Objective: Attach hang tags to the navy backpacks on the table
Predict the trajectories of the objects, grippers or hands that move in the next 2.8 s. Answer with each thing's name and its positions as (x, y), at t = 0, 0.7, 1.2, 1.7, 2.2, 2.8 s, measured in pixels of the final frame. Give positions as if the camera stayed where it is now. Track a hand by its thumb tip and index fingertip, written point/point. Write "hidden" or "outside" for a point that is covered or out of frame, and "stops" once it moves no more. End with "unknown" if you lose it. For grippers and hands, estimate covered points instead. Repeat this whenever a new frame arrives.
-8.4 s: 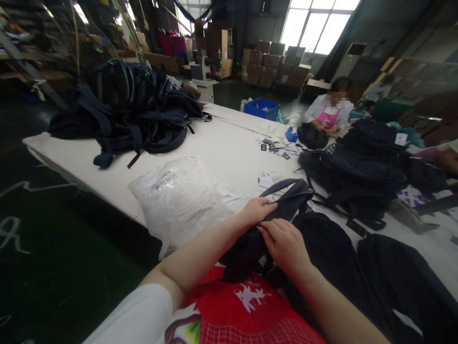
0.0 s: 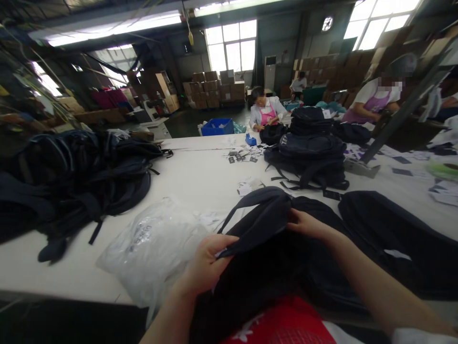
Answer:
navy backpack: (250, 258) (235, 241) (210, 233) (209, 249) (203, 255) (206, 253)
bunch of small white packets: hidden (199, 228) (200, 236) (200, 246) (222, 232) (226, 236)
left hand: (235, 246)/(243, 244) (210, 228)/(210, 223) (235, 230)/(237, 223) (219, 230)/(221, 225) (221, 229)/(221, 230) (226, 228)/(227, 225)
right hand: (285, 224)/(280, 213) (271, 199)/(272, 196) (236, 220)/(235, 208) (235, 217)/(234, 218) (230, 230)/(225, 227) (233, 223)/(230, 221)

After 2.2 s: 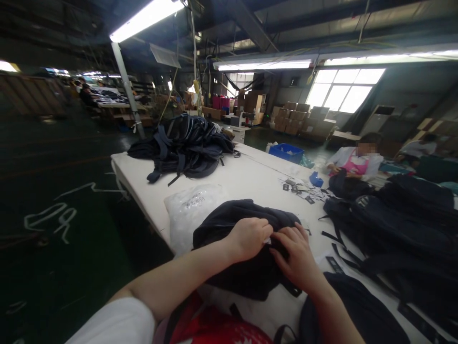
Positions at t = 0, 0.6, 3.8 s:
navy backpack: (243, 247) (246, 246) (351, 341)
bunch of small white packets: (267, 241) (268, 246) (232, 256)
left hand: (268, 238)/(266, 239) (273, 240)/(273, 239) (236, 245)/(242, 248)
right hand: (275, 245)/(270, 239) (279, 241)/(276, 237) (332, 245)/(333, 247)

